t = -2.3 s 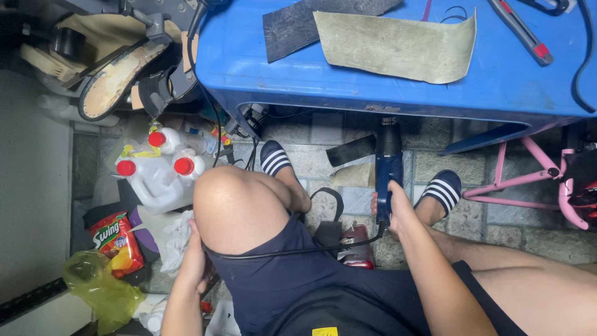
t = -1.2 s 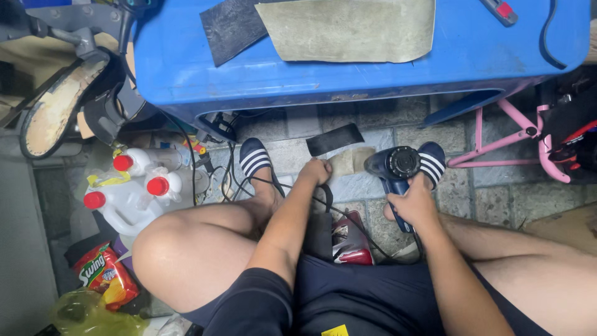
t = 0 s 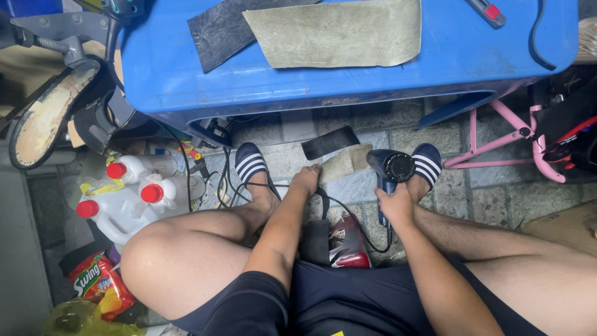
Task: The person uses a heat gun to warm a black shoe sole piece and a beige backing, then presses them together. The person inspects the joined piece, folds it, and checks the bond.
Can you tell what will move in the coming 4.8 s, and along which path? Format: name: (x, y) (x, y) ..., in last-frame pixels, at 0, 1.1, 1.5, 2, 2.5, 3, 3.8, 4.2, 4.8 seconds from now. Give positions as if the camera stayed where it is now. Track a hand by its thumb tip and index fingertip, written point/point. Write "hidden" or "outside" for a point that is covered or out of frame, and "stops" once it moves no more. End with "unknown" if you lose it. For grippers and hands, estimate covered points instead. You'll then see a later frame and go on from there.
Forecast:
blue heat gun: (392, 168) (388, 164) (386, 161) (377, 164) (385, 158) (356, 172) (367, 162) (359, 164) (358, 165)
left hand: (310, 182)/(322, 166) (307, 151)/(307, 144) (314, 157)/(309, 144) (313, 155)/(312, 145) (312, 179)/(310, 154) (290, 214)/(295, 200) (309, 226)/(312, 216) (260, 211)/(259, 203) outside
right hand: (376, 188)/(386, 185) (373, 184)/(381, 181) (371, 181)/(380, 177) (366, 186)/(373, 185) (374, 180)/(381, 179) (355, 197)/(363, 190) (361, 188)/(367, 184) (356, 190)/(367, 185) (348, 188)/(354, 186)

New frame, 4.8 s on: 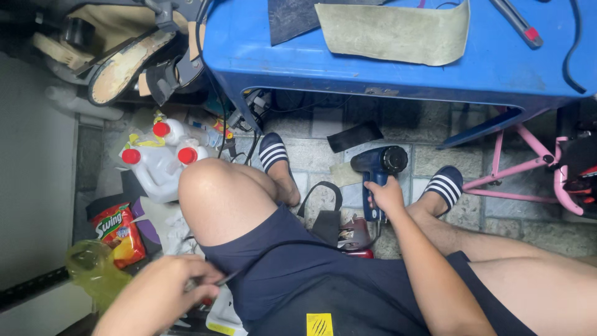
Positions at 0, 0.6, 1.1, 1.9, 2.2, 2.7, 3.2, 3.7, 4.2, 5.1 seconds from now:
blue heat gun: (380, 164) (373, 184) (390, 180) (403, 172) (406, 171) (407, 171) (408, 165) (390, 167) (364, 177) (365, 178)
small beige backing piece: (345, 175) (345, 175) (345, 175) (360, 166) (359, 164) (360, 163) stops
left hand: (224, 292)/(223, 279) (309, 164)/(312, 148) (326, 162)/(328, 151) (335, 165)/(338, 163) (334, 161)/(336, 161) (334, 160)/(336, 159) (321, 152)/(325, 146) (308, 177)/(306, 164) (321, 174)/(320, 165) (320, 180)/(320, 173)
right hand: (367, 184)/(372, 184) (376, 210)/(382, 200) (383, 200)/(399, 191) (392, 192)/(394, 200) (394, 188)/(396, 193) (395, 188)/(398, 189) (396, 179)/(399, 182) (383, 187)/(393, 177) (363, 196)/(371, 186) (363, 198)/(371, 189)

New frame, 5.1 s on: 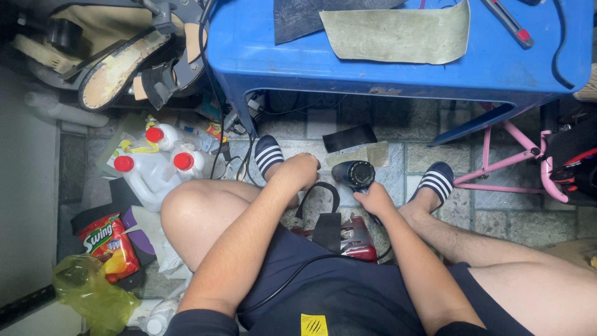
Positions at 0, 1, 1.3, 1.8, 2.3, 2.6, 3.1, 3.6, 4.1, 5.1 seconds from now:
blue heat gun: (355, 175) (384, 174) (401, 169) (396, 164) (396, 167) (398, 164) (392, 163) (393, 169) (395, 171) (396, 164)
small black sole piece: (349, 138) (349, 138) (349, 138) (349, 138) (347, 135) (340, 136) (331, 136) (342, 140) (339, 144) (344, 136)
left hand: (316, 177)/(315, 171) (320, 179)/(317, 172) (320, 181)/(318, 174) (311, 173)/(311, 172) (326, 146)/(325, 141) (320, 144)/(320, 139) (316, 147)/(319, 140) (316, 127)/(309, 124) (298, 99)/(292, 93) (327, 142)/(321, 139)
right hand: (355, 194)/(361, 186) (378, 191)/(382, 196) (391, 182)/(394, 186) (385, 179)/(388, 184) (383, 183)/(386, 190) (385, 180)/(387, 184) (379, 178)/(382, 179) (382, 187)/(386, 190) (386, 187)/(390, 189) (382, 180)/(385, 186)

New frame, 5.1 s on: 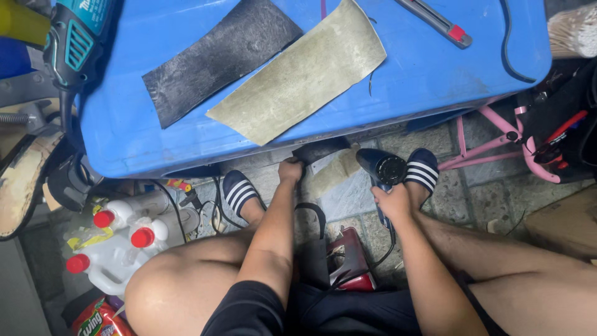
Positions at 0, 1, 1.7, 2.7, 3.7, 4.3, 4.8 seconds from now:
blue heat gun: (382, 169) (346, 190) (373, 182) (345, 198) (391, 173) (386, 178) (385, 181)
left hand: (304, 160)/(298, 157) (302, 164)/(299, 159) (288, 236)/(281, 215) (291, 219)/(289, 194) (292, 221)/(289, 195) (302, 161)/(298, 163) (283, 151)/(297, 154)
right hand: (371, 191)/(377, 195) (350, 212)/(353, 210) (371, 204)/(376, 203) (352, 221)/(358, 218) (385, 192)/(389, 190) (390, 201)/(386, 196) (394, 209)/(383, 197)

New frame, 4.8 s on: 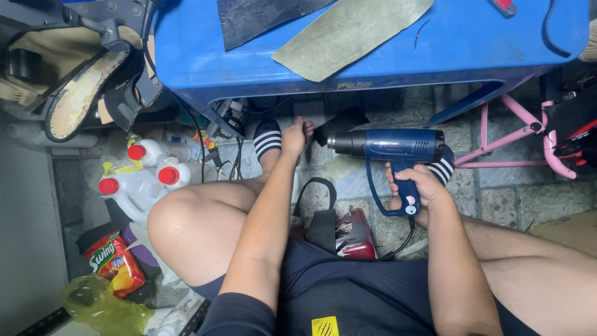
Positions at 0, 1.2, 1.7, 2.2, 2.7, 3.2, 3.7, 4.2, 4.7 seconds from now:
blue heat gun: (394, 148) (395, 150) (409, 150) (404, 147) (378, 152) (353, 164) (352, 171) (358, 174) (374, 168)
left hand: (299, 117)/(312, 124) (303, 117)/(319, 124) (305, 131)/(296, 133) (257, 164)/(254, 150) (280, 166)/(277, 146) (283, 170)/(281, 149) (290, 166)/(286, 148) stops
right hand: (398, 175)/(389, 165) (403, 176)/(392, 168) (401, 168)/(401, 170) (392, 162)/(395, 166) (373, 171)/(377, 175) (354, 184)/(359, 182) (355, 191)/(360, 191) (360, 194)/(365, 194) (372, 188)/(377, 190)

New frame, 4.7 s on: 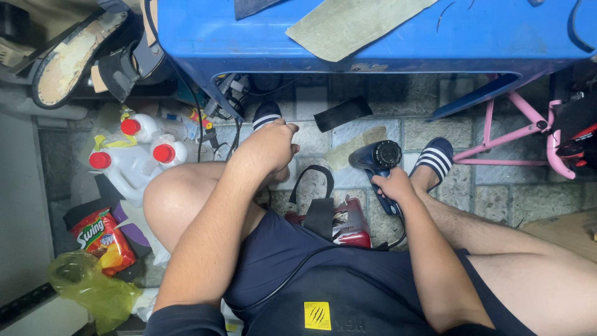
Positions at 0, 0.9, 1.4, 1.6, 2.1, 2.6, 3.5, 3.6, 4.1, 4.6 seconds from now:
blue heat gun: (377, 159) (404, 152) (408, 146) (399, 146) (376, 151) (369, 158) (409, 144) (405, 144) (367, 147) (371, 158)
left hand: (296, 147)/(293, 128) (289, 154)/(291, 130) (289, 148)/(291, 130) (290, 147)/(291, 130) (289, 153)/(291, 131) (291, 154)/(291, 132) (288, 150)/(290, 132) (288, 150)/(289, 133) (284, 156)/(286, 134) (293, 156)/(292, 134)
right hand: (374, 179)/(378, 181) (396, 170)/(401, 174) (396, 162)/(398, 167) (389, 163)/(392, 168) (371, 170)/(375, 174) (368, 179)/(371, 182) (397, 161)/(400, 165) (393, 160)/(397, 163) (364, 167)/(367, 167) (370, 181)/(373, 180)

